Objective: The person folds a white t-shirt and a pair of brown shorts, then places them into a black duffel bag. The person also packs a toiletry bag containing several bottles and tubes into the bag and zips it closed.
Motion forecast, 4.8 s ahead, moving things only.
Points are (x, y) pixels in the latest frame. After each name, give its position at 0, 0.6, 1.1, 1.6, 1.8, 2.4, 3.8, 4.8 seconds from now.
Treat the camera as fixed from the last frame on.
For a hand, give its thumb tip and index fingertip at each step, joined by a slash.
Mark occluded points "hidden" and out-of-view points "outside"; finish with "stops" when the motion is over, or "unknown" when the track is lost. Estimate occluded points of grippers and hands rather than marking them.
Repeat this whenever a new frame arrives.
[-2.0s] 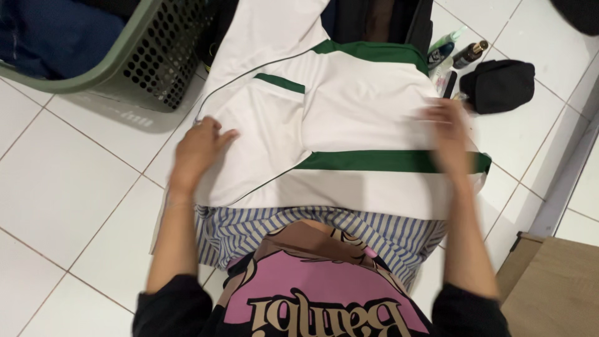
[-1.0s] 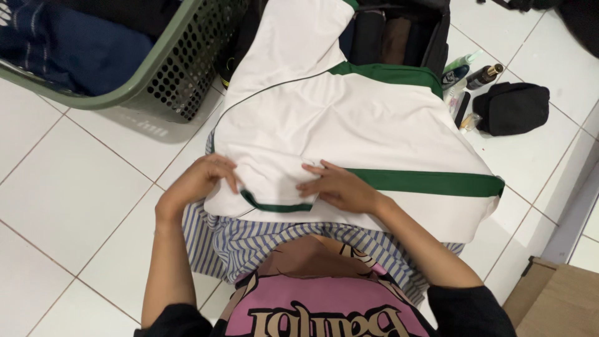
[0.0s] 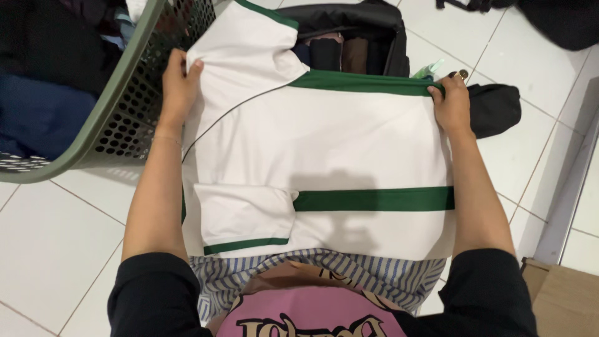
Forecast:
white t-shirt with green trim: (318, 145) (319, 179) (317, 209) (316, 198) (312, 196) (318, 195) (261, 207) (252, 196)
left hand: (200, 61)/(192, 64) (178, 150)/(164, 136) (180, 243)/(181, 223) (178, 158)/(170, 153) (171, 160)/(163, 156) (278, 185)/(269, 161) (164, 182)/(208, 168) (188, 189)/(165, 170)
right hand: (428, 88)/(435, 86) (500, 163)/(496, 157) (521, 227)/(510, 217) (274, 200)/(268, 180) (249, 231)/(236, 204) (486, 226)/(497, 222) (217, 299)/(200, 245) (317, 197)/(339, 187)

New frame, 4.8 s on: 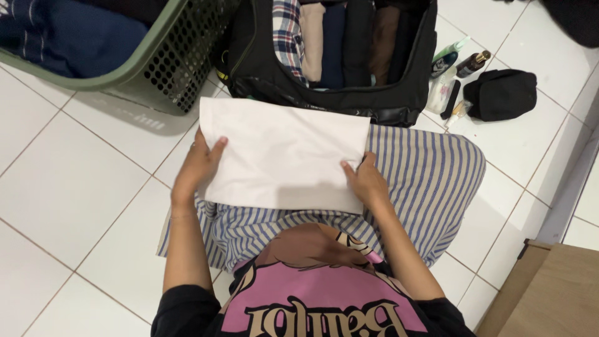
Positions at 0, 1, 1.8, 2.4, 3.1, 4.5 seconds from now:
white t-shirt with green trim: (284, 156) (299, 140) (328, 72) (333, 77) (328, 81) (286, 108)
left hand: (226, 140)/(204, 122) (197, 94)/(254, 65) (260, 41)/(234, 39) (252, 40)/(244, 39) (351, 154)/(367, 134) (242, 165)/(241, 165)
right hand: (346, 164)/(366, 158) (350, 219)/(296, 208) (397, 121)/(381, 112) (385, 129)/(409, 108) (367, 156)/(375, 132) (311, 178)/(301, 164)

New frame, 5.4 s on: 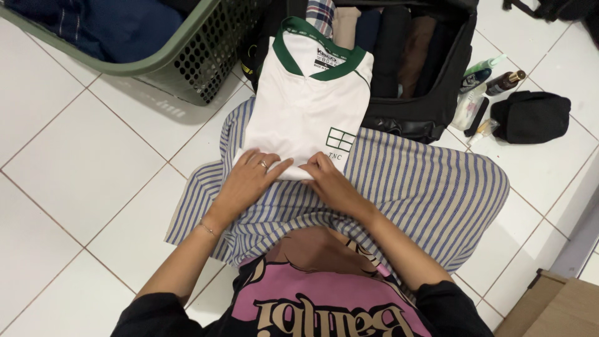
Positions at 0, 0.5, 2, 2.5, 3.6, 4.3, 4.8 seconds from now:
white t-shirt with green trim: (307, 108) (302, 113) (294, 144) (283, 158) (281, 161) (280, 163) (276, 147)
left hand: (279, 178)/(294, 157) (283, 167)/(279, 161) (284, 199)/(286, 169) (282, 204)/(265, 185) (283, 196)/(268, 173) (281, 196)/(279, 153) (279, 156)/(266, 132)
right hand: (305, 181)/(298, 165) (294, 185)/(300, 160) (291, 198)/(291, 170) (287, 204)/(288, 176) (290, 201)/(288, 171) (290, 188)/(284, 150) (277, 176)/(286, 133)

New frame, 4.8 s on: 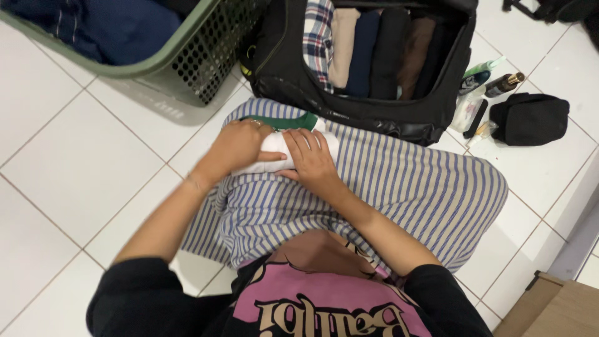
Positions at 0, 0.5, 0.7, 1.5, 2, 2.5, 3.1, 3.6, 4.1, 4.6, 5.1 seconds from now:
white t-shirt with green trim: (278, 148) (279, 133) (277, 125) (279, 127) (355, 131) (387, 103) (434, 48) (436, 51) (432, 54) (446, 54) (451, 50)
left hand: (281, 157)/(268, 132) (266, 155)/(271, 111) (266, 146)/(267, 110) (247, 103)/(261, 108) (348, 95)/(352, 79) (384, 38)/(393, 39) (400, 113)/(402, 104) (419, 67)/(441, 49) (410, 92)/(440, 49) (426, 102)/(457, 55) (442, 82)/(457, 49)
right hand: (278, 177)/(287, 134) (276, 159)/(279, 111) (274, 162)/(278, 110) (296, 160)/(298, 113) (359, 140)/(334, 133) (375, 137)/(386, 110) (413, 77)/(444, 57) (410, 76)/(445, 60) (448, 79)/(468, 65) (465, 75)/(474, 57) (455, 78)/(466, 61)

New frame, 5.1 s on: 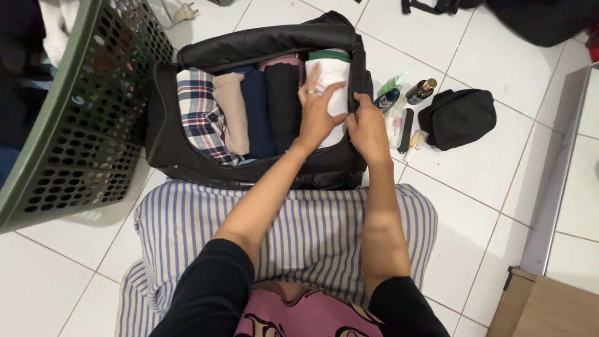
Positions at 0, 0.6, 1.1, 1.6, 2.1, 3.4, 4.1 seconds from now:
white t-shirt with green trim: (329, 95) (342, 93) (341, 92) stops
left hand: (344, 117)/(343, 85) (355, 121)/(351, 78) (344, 128)/(333, 107) (337, 94)/(326, 84) (342, 74)/(330, 56) (174, 221)/(174, 210) outside
right hand: (349, 116)/(355, 96) (355, 116)/(362, 96) (352, 118)/(360, 94) (351, 121)/(358, 95) (343, 126)/(355, 94) (269, 152)/(256, 143) (15, 114)/(25, 107)

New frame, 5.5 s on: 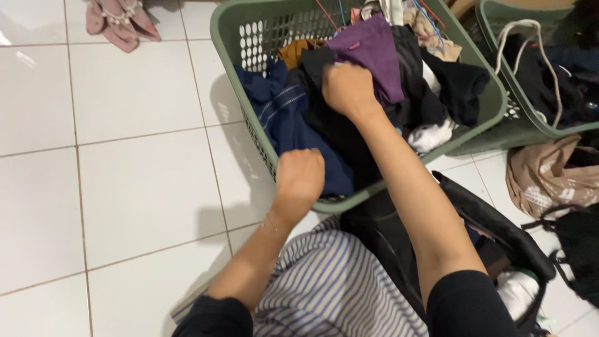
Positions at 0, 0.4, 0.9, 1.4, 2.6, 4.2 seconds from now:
mustard brown shorts: (297, 51) (298, 56) (314, 56) hidden outside outside
left hand: (317, 163)/(312, 164) (311, 158)/(311, 154) (320, 146)/(311, 125) (377, 190)/(323, 137) outside outside
right hand: (328, 84)/(326, 82) (289, 77)/(290, 59) (342, 40)/(337, 29) unknown

